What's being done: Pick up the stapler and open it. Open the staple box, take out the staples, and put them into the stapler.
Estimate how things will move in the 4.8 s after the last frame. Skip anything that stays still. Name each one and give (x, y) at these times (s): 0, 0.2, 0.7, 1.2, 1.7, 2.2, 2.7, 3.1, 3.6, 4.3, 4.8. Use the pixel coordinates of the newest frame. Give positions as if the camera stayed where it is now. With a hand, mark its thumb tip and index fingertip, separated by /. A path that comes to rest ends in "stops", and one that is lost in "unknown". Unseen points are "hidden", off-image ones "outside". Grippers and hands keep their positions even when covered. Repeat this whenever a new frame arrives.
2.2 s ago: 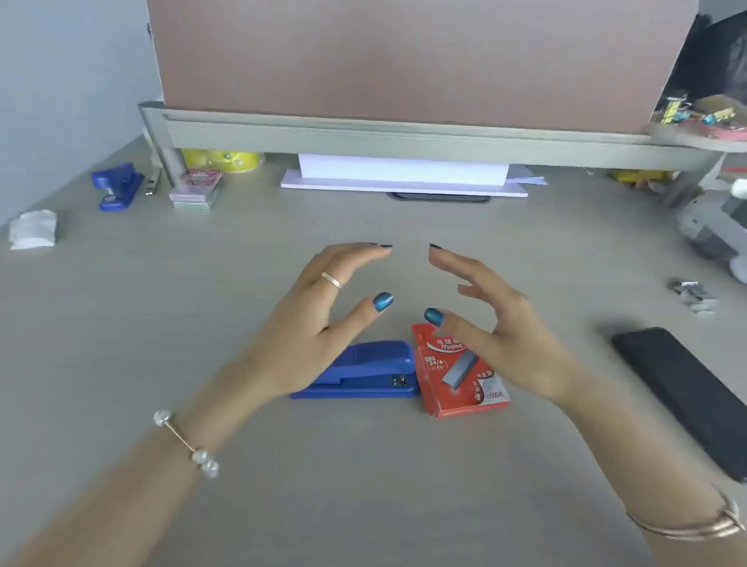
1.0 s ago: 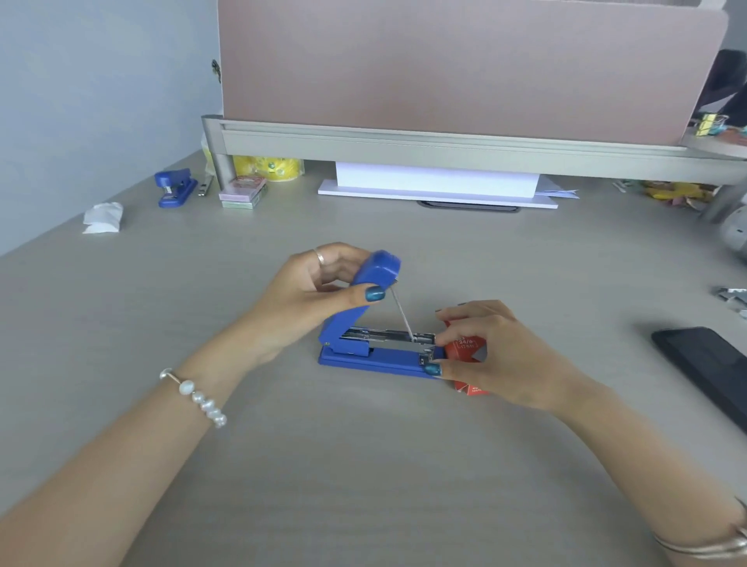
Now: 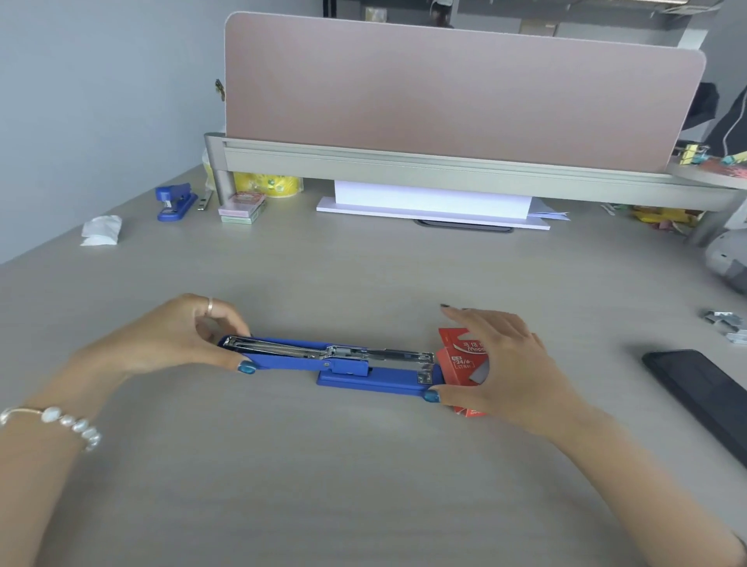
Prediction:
blue stapler: (348, 364) (349, 363) (324, 356) stops
red staple box: (466, 367) (466, 367) (472, 330) (446, 334) (454, 344) (461, 359) (447, 341) (396, 304) (347, 315) stops
small silver strip of staples: hidden hidden hidden hidden hidden hidden (492, 306) (460, 324) (413, 349) stops
left hand: (250, 382)/(251, 350) (256, 372)/(267, 331) (502, 401)/(496, 279) (487, 380)/(460, 294) (490, 384)/(469, 299) (498, 404)/(483, 322) (486, 389)/(460, 301) (426, 331)/(400, 255) (368, 330)/(341, 270) stops
right hand: (427, 394)/(438, 300) (437, 392)/(455, 291) (471, 319)/(462, 276) (469, 321)/(473, 265) (487, 348)/(456, 331) (475, 377)/(470, 363) (496, 323)/(508, 327) (471, 320)/(461, 304) (416, 342)/(412, 339) (421, 346)/(421, 341) (423, 348)/(420, 346)

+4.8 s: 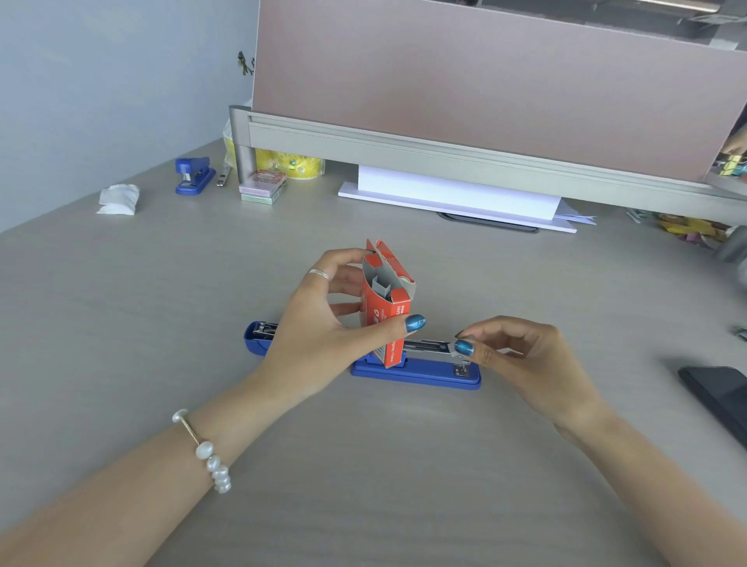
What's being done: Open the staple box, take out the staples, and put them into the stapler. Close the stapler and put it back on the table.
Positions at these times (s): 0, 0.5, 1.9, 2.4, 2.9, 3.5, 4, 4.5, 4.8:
red staple box: (386, 306) (389, 307) (446, 313) (568, 308) (537, 335) (555, 340) (554, 349) (521, 346) (528, 348)
left hand: (417, 322)/(383, 258) (416, 323)/(381, 255) (492, 359)/(464, 272) (616, 349)/(579, 275) (405, 310)/(390, 265) (531, 343)/(546, 346) (521, 349)/(540, 333) (361, 286)/(366, 279) (300, 373)/(300, 328)
right hand: (463, 346)/(458, 343) (467, 346)/(457, 343) (482, 320)/(469, 295) (589, 313)/(582, 282) (544, 382)/(532, 373) (550, 357)/(541, 329) (543, 362)/(537, 343) (524, 396)/(511, 385) (508, 409)/(504, 387)

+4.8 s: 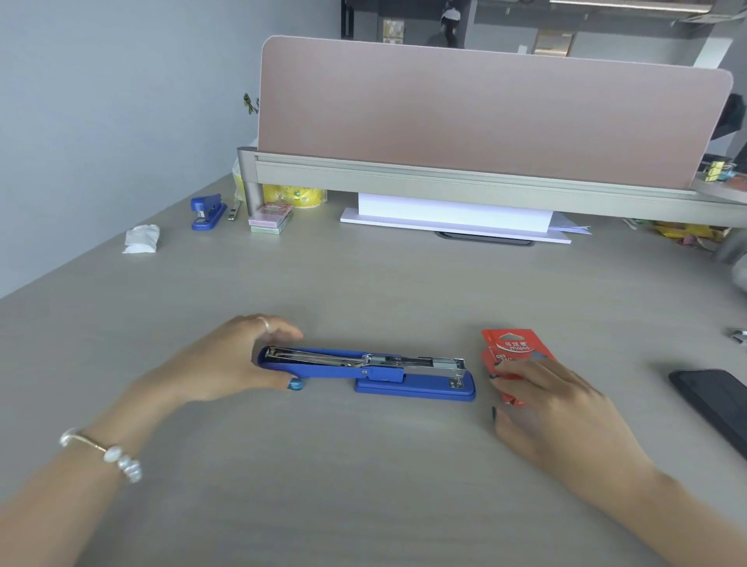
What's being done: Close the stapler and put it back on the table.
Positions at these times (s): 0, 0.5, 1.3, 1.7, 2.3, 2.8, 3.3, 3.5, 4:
blue stapler: (381, 374) (389, 372) (437, 370) (439, 374) (433, 367) (428, 335) (429, 259) (428, 245) (426, 237)
red staple box: (517, 360) (519, 359) (522, 368) (520, 367) (526, 382) (506, 340) (480, 270) (479, 255) (476, 248)
left hand: (308, 393)/(307, 351) (337, 309)/(332, 264) (448, 358)/(467, 340) (450, 368)/(466, 354) (429, 371)/(456, 337) (427, 339)/(451, 304) (429, 262)/(441, 245) (424, 247)/(436, 231) (424, 241)/(433, 224)
right hand: (502, 418)/(497, 398) (462, 394)/(456, 332) (514, 367)/(499, 314) (518, 374)/(494, 344) (515, 436)/(485, 360) (490, 392)/(481, 341) (469, 291)/(464, 261) (471, 272)/(466, 246) (468, 266)/(464, 242)

